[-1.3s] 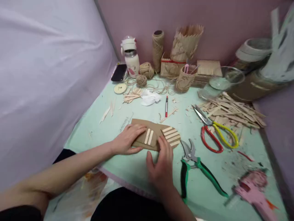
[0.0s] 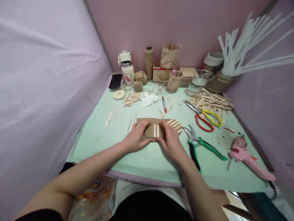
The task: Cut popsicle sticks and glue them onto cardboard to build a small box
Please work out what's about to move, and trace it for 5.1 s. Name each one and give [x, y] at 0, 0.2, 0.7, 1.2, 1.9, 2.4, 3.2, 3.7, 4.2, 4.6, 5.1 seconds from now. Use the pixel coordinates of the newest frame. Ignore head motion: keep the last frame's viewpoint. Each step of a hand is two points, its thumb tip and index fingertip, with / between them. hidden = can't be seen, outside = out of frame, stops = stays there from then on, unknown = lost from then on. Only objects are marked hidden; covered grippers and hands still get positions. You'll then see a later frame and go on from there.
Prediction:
wooden popsicle stick: [110, 117] [110, 117] [110, 117] [110, 117] [110, 117] [110, 117] [104, 114] [99, 112] [164, 150] [181, 162] [179, 164]
left hand: [152, 138]/[152, 122] [151, 138]/[152, 122] [151, 138]/[151, 121] [152, 137]/[152, 122] [134, 123]/[133, 129] [99, 119]/[100, 119] [111, 117]/[110, 119] [99, 103]/[98, 105] [164, 153]/[163, 158] [180, 171]/[177, 177] [183, 166]/[182, 166]
right hand: [158, 136]/[160, 121] [158, 136]/[158, 121] [158, 136]/[157, 124] [158, 137]/[159, 123] [192, 154]/[191, 159] [164, 159]/[161, 158] [161, 157]/[159, 156] [160, 157]/[158, 157] [170, 157]/[168, 151] [190, 156]/[189, 160] [189, 157]/[187, 164]

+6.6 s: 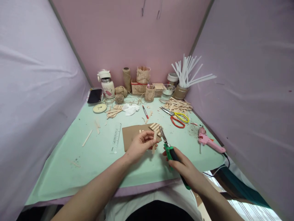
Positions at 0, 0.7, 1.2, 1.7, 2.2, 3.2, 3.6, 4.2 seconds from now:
green-handled pruning shears: [169, 151] [165, 154] [165, 155] [164, 155] [165, 155] [170, 157] [169, 157] [172, 161]
wooden popsicle stick: [154, 141] [157, 148] [156, 149] [156, 149] [156, 150] [155, 152] [155, 153] [158, 156]
left hand: [160, 140]/[157, 136] [161, 145]/[157, 140] [160, 146]/[157, 141] [161, 147]/[158, 141] [162, 148]/[158, 141] [161, 150]/[161, 145] [161, 150]/[162, 145] [163, 154]/[164, 149]
right hand: [170, 160]/[165, 154] [165, 162]/[160, 156] [165, 164]/[160, 156] [165, 164]/[160, 157] [166, 165]/[162, 160] [173, 169]/[166, 161] [171, 169]/[166, 164] [174, 174]/[173, 171]

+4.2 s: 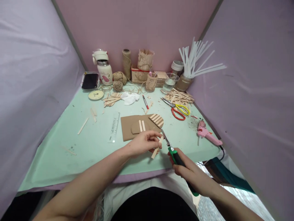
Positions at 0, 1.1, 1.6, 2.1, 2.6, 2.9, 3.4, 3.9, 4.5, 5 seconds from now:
green-handled pruning shears: [172, 152] [175, 154] [178, 155] [182, 157] [184, 160] [183, 161] [183, 163] [188, 148] [170, 146] [165, 145]
wooden popsicle stick: [158, 147] [159, 139] [161, 144] [162, 144] [161, 145] [162, 146] [162, 147] [163, 141] [156, 135] [155, 132]
left hand: [163, 145]/[164, 140] [167, 139]/[165, 140] [168, 144]/[167, 145] [168, 144]/[168, 146] [167, 147]/[167, 150] [165, 148]/[168, 150] [165, 150]/[166, 154] [167, 141]/[167, 144] [160, 132]/[159, 133] [159, 130]/[158, 135]
right hand: [174, 164]/[172, 161] [177, 168]/[168, 154] unknown

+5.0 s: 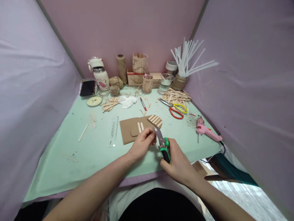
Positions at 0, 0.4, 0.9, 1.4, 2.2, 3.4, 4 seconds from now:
green-handled pruning shears: [164, 145] [163, 146] [163, 147] [163, 147] [164, 148] [172, 150] [172, 150]
left hand: [157, 131]/[156, 136] [158, 134]/[158, 135] [158, 135]/[158, 135] [159, 135]/[159, 135] [159, 136]/[159, 136] [161, 139]/[162, 141] [161, 140]/[163, 142]
right hand: [164, 156]/[162, 144] [163, 156]/[162, 145] [163, 157]/[162, 147] [163, 158]/[162, 148] [163, 159]/[163, 150] [174, 162]/[170, 152] [174, 163]/[173, 155]

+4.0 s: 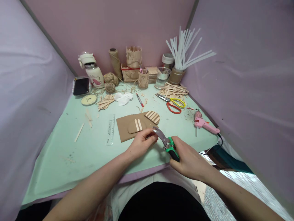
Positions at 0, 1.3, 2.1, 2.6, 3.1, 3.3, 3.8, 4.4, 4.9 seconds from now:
green-handled pruning shears: [170, 145] [175, 147] [183, 138] [175, 142] [173, 143] [173, 143] [173, 143] [171, 144] [176, 134]
wooden popsicle stick: hidden [155, 135] [157, 133] [152, 132] [150, 136] [150, 135] [149, 136] [148, 138] [139, 133]
left hand: [158, 136]/[160, 138] [158, 137]/[162, 138] [160, 135]/[161, 135] [156, 131]/[154, 136] [151, 126]/[158, 135] [152, 126]/[158, 129] [153, 127]/[148, 138] [149, 124]/[152, 130] [144, 124]/[141, 120]
right hand: [172, 158]/[170, 150] [180, 158]/[176, 150] [187, 151]/[181, 143] [179, 155]/[174, 147] [177, 157]/[172, 148] [176, 156]/[171, 148] [176, 157]/[172, 149] [174, 158]/[168, 149] [177, 146]/[176, 139]

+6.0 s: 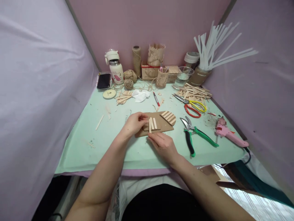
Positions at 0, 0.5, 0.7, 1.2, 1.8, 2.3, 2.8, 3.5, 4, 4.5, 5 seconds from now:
left hand: [148, 122]/[147, 118] [147, 124]/[150, 121] [146, 124]/[150, 120] [148, 124]/[147, 126] [149, 126]/[149, 125] [148, 126]/[149, 123] [148, 126]/[149, 125] [148, 129]/[150, 124] [149, 130]/[150, 125] [149, 130]/[150, 125] [147, 129]/[150, 120]

